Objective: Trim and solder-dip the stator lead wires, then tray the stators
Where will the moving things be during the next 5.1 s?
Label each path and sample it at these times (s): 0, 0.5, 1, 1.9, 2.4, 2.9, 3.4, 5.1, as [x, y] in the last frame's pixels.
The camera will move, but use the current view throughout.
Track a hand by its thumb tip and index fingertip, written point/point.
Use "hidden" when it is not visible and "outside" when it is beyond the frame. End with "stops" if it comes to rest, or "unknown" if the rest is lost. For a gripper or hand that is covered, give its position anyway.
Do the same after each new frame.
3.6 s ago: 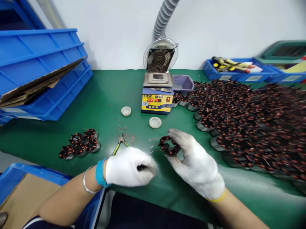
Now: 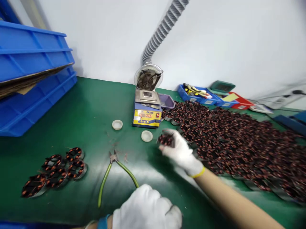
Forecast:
black stator with copper windings: [166, 141] [157, 159] stops
black stator with copper windings: hidden hidden [160, 164] [158, 197] [157, 183] [155, 171] [166, 162] [159, 132]
left hand: [173, 212]/[166, 216] outside/[181, 212] [166, 186]/[148, 149] [156, 165]/[162, 194] [168, 184]/[166, 177] [166, 184]/[152, 150] [150, 187]/[145, 193] [161, 179]/[156, 180]
right hand: [160, 143]/[162, 129] [181, 146]/[190, 129] [166, 165]/[160, 150] [166, 184]/[161, 189] [171, 184]/[164, 188] [151, 180]/[155, 154] [163, 167]/[161, 146] [160, 134]/[154, 123]

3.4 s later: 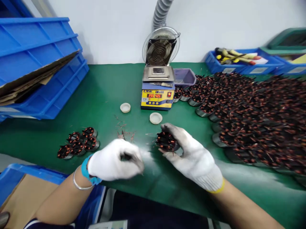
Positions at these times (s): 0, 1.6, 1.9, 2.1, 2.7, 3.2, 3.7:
black stator with copper windings: [167, 141] [167, 113] [162, 116] [161, 114] [157, 109] [160, 92] hidden
left hand: [144, 162]/[139, 166] [159, 157]/[156, 157] [169, 177]/[165, 168] [171, 184]/[167, 173] [173, 190]/[166, 177] [178, 197]/[162, 179] [174, 187]/[160, 167]
right hand: [165, 147]/[162, 125] [168, 115]/[162, 104] [164, 117]/[157, 112] unknown

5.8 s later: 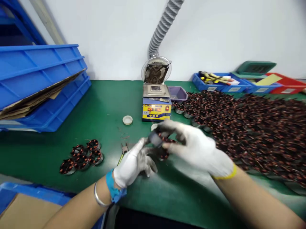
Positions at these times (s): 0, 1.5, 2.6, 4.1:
black stator with copper windings: [158, 137] [151, 167] [158, 148] [166, 142]
left hand: [148, 137]/[155, 142] [150, 142]/[157, 156] [153, 152]/[150, 137] [146, 146]/[147, 153]
right hand: [164, 138]/[158, 123] [155, 154]/[153, 160] [161, 152]/[152, 137] [167, 146]/[160, 131]

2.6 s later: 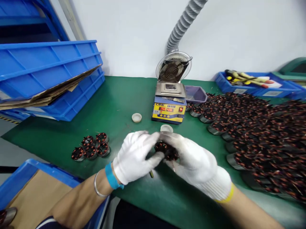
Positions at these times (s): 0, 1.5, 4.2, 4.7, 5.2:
black stator with copper windings: [166, 149] [176, 144] hidden [175, 75] [200, 125]
left hand: [161, 152]/[159, 137] [154, 146]/[154, 153] [175, 185]/[168, 171] [179, 196]/[168, 179] [178, 199]/[172, 186]
right hand: [170, 154]/[160, 137] [177, 148]/[171, 132] unknown

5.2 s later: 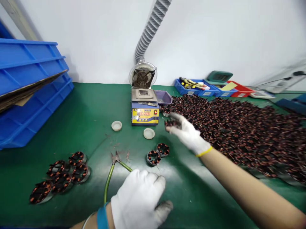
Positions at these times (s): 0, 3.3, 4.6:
black stator with copper windings: hidden [154, 182] [150, 156]
left hand: [170, 204]/[162, 191] [128, 140]/[135, 150] [158, 170]/[141, 148]
right hand: [167, 126]/[169, 115] [159, 166]/[157, 169] [147, 162]/[151, 142]

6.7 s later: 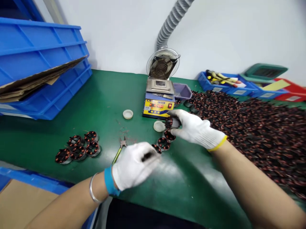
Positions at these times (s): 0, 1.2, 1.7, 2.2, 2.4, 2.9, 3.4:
black stator with copper windings: [173, 122] [168, 121] [171, 101] [175, 77] [168, 76] [165, 69] [198, 130]
left hand: [158, 155]/[155, 160] [179, 197]/[172, 189] [179, 198]/[170, 190] [178, 205]/[166, 186] [177, 203]/[165, 185] unknown
right hand: [171, 130]/[168, 115] [170, 128]/[166, 121] unknown

